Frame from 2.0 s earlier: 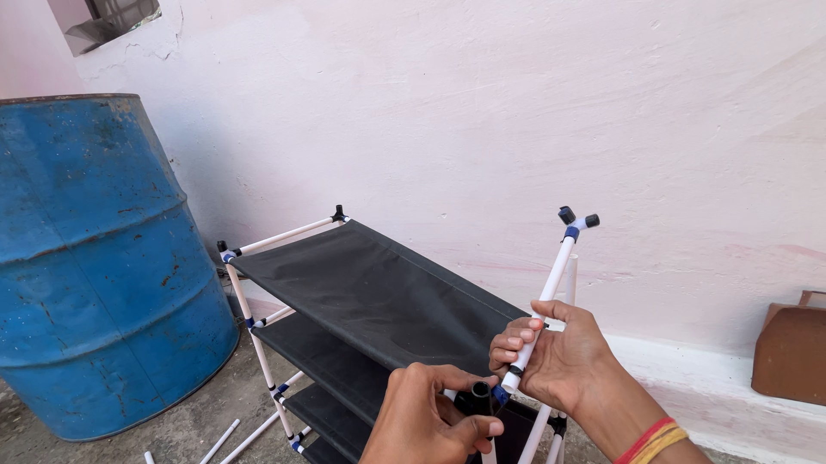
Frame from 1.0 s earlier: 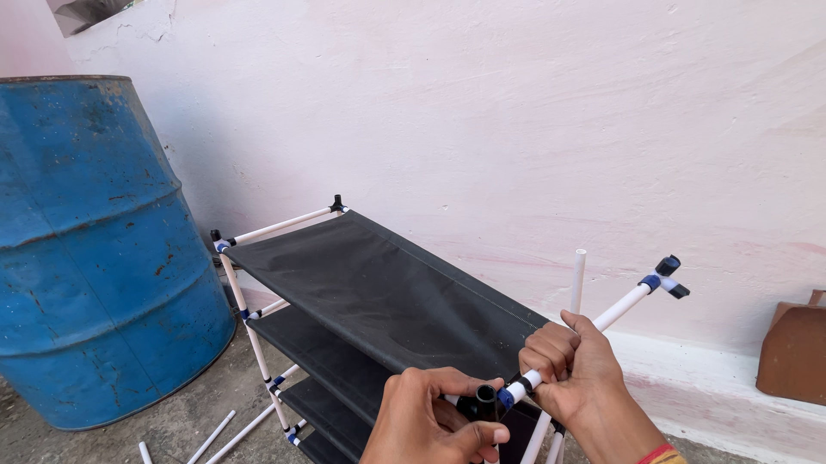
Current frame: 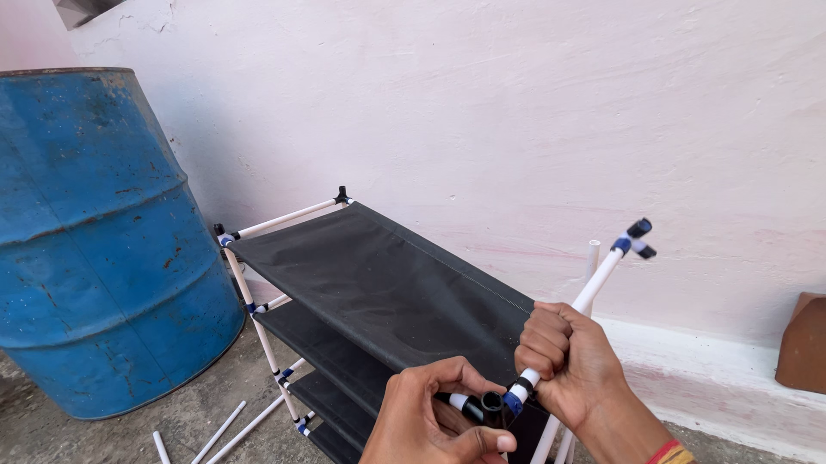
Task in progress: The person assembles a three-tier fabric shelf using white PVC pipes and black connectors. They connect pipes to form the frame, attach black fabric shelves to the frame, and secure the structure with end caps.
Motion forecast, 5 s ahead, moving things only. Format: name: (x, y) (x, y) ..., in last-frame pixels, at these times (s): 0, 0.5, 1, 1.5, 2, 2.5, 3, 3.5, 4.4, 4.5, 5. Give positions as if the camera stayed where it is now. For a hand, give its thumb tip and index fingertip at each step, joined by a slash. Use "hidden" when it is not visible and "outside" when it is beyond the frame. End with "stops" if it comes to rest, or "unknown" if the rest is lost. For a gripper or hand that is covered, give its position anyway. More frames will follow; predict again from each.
white PVC pipe with corner connector: (577, 309) (590, 353) (590, 317) (583, 314) (591, 305) (551, 353) (569, 334) (511, 333) (483, 332) (477, 330) (467, 340)
left hand: (504, 432)/(493, 403) (499, 431)/(486, 410) (495, 424)/(467, 394) (503, 415)/(484, 401) (537, 384)/(505, 373) (500, 389)/(476, 387) (443, 380)/(437, 388) (396, 377)/(395, 379) (292, 375)/(312, 411) (253, 370)/(300, 404) (263, 386)/(293, 389)
right hand: (542, 301)/(576, 330) (554, 334)/(579, 365) (556, 304)/(585, 348) (546, 310)/(574, 336) (544, 315)/(540, 338) (526, 337)/(574, 329) (486, 368)/(517, 380) (430, 363)/(455, 375) (373, 425)/(369, 407) (375, 424)/(373, 407) (362, 429)/(372, 409)

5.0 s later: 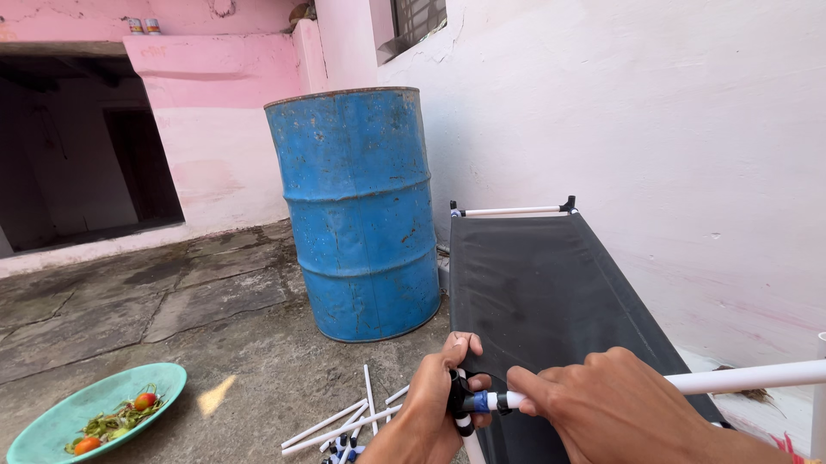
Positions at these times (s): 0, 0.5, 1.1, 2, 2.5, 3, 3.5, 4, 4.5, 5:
white PVC pipe with corner connector: (678, 384) (630, 408) (689, 389) (659, 371) (812, 409) outside outside (724, 413) (758, 417) (701, 419)
left hand: (456, 340)/(478, 354) (468, 350)/(474, 356) (480, 342)/(489, 353) (483, 352)/(491, 362) (740, 393)/(696, 309) outside outside outside outside outside
right hand: (531, 416)/(545, 405) (514, 405)/(541, 434) (545, 425)/(533, 393) (518, 392)/(561, 410) (748, 266)/(766, 288) outside outside outside outside outside

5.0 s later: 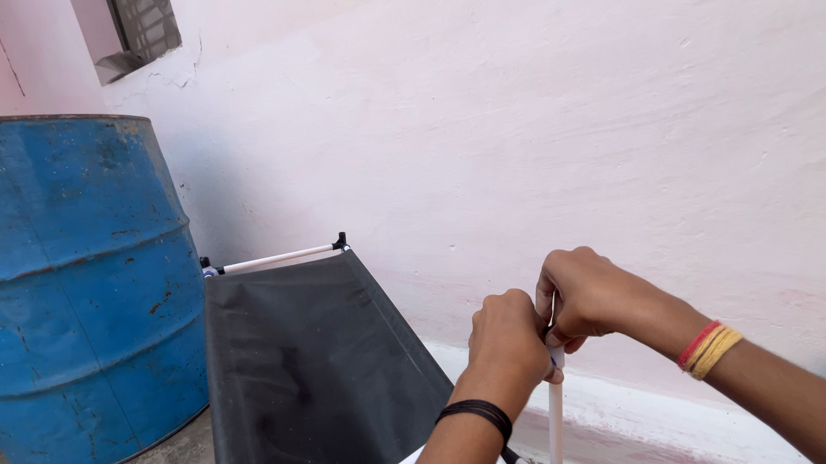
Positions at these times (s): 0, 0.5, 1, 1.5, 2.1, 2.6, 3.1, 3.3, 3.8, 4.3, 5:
white PVC pipe with corner connector: (416, 456) (469, 434) (488, 426) (487, 425) (476, 425) (484, 422) (513, 402) (505, 399) (503, 411) (533, 391) (508, 402)
black fabric shelf with rods: (310, 361) (293, 360) (313, 334) (315, 335) (315, 335) (317, 335) (322, 334) stops
left hand: (557, 370)/(540, 344) (454, 426)/(477, 440) (505, 383)/(506, 360) (506, 378)/(512, 350) (510, 365)/(520, 348) (513, 357)/(521, 348) (505, 369)/(511, 349) (503, 349)/(511, 342) (506, 345)/(515, 345) (529, 331)/(531, 327) (530, 336)/(520, 320)
right hand: (560, 340)/(558, 327) (563, 368)/(538, 349) (556, 379)/(542, 365) (545, 379)/(544, 360) (541, 375)/(546, 359) (545, 376)/(548, 365) (539, 377)/(546, 363) (538, 369)/(543, 356) (541, 369)/(546, 361) (563, 337)/(559, 331) (559, 324)/(568, 325)

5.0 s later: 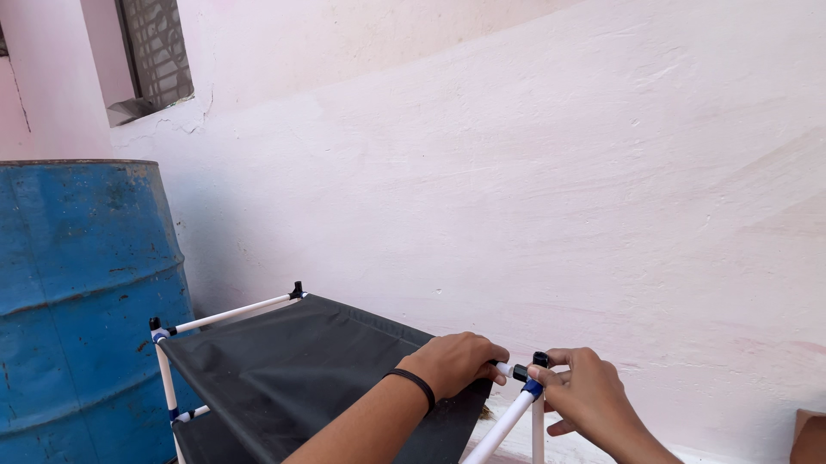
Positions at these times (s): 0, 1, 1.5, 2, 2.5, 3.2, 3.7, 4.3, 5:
white PVC pipe with corner connector: (488, 446) (503, 383) (518, 392) (523, 387) (529, 383) stops
black fabric shelf with rods: (316, 374) (293, 358) (296, 358) (311, 345) (320, 344) (321, 343) (322, 346) stops
left hand: (507, 383)/(499, 368) (494, 358)/(478, 352) (485, 345)/(485, 348) (488, 338)/(493, 343) (493, 338)/(498, 344) (490, 334)/(494, 342) (488, 338)/(493, 341) (492, 338)/(495, 344) (490, 350)/(493, 348)
right hand: (533, 372)/(542, 373) (504, 334)/(505, 341) (516, 336)/(513, 344) (513, 316)/(515, 339) (514, 314)/(519, 344) stops

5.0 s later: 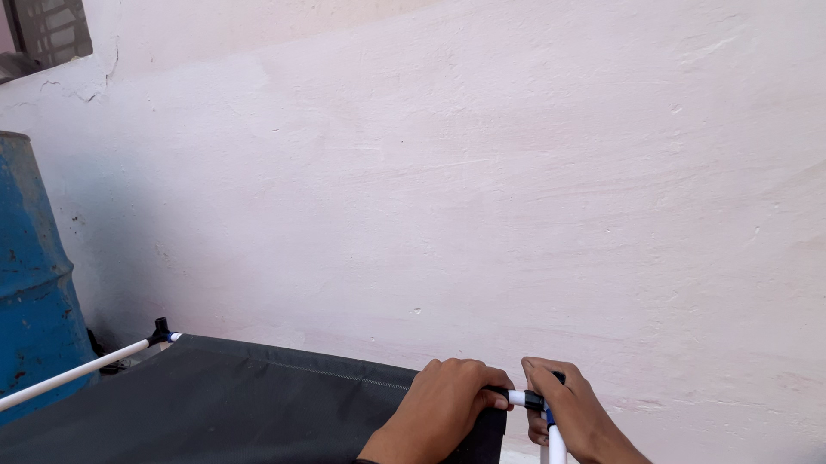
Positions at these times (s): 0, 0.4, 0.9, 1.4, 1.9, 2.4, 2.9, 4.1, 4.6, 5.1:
white PVC pipe with corner connector: (556, 450) (549, 452) (546, 448) (547, 432) (537, 430) (536, 439) (526, 440) (527, 452) (529, 449) outside
black fabric shelf with rods: (252, 419) (243, 414) (243, 414) (236, 403) (234, 399) (234, 408) (240, 405) (245, 407) (252, 404) (228, 429)
left hand: (499, 406)/(501, 399) (509, 398)/(509, 388) (512, 378)/(511, 384) (513, 440)/(502, 424) (500, 385)/(493, 381) (507, 392)/(497, 383) (493, 387)/(488, 384) (512, 399)/(499, 388) (508, 401)/(502, 397) (515, 395)/(495, 374)
right hand: (523, 356)/(538, 392) (522, 356)/(522, 388) (516, 353)/(513, 386) (515, 362)/(523, 392) (501, 376)/(521, 396) (511, 355)/(518, 397) (511, 361)/(518, 398) (502, 330)/(527, 374) (513, 344)/(533, 392) (515, 346)/(538, 387)

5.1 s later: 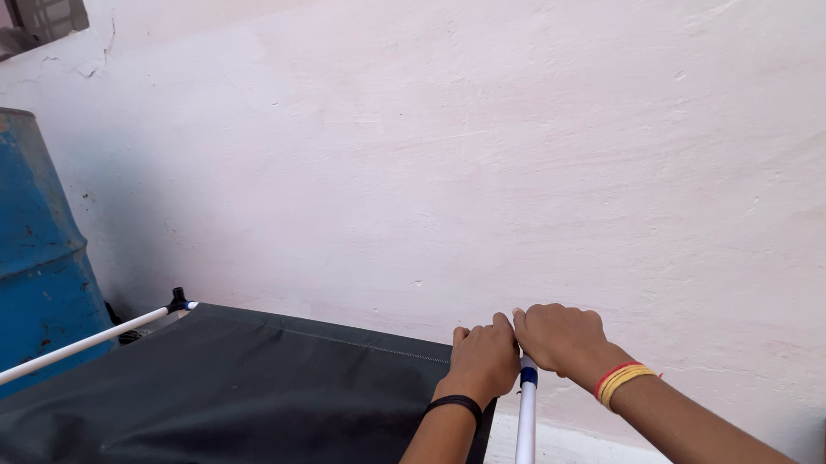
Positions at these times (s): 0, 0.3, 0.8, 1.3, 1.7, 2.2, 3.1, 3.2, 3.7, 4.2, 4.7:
white PVC pipe with corner connector: (527, 433) outside stops
black fabric shelf with rods: (258, 393) (238, 406) (275, 394) (277, 403) (243, 436) (236, 440) (239, 443) (240, 440) (236, 441) (232, 461) (249, 441)
left hand: (522, 362)/(503, 343) (461, 398)/(458, 347) outside outside outside outside outside outside outside outside outside
right hand: (521, 315)/(543, 353) (495, 333)/(507, 318) outside outside outside outside outside outside outside outside outside

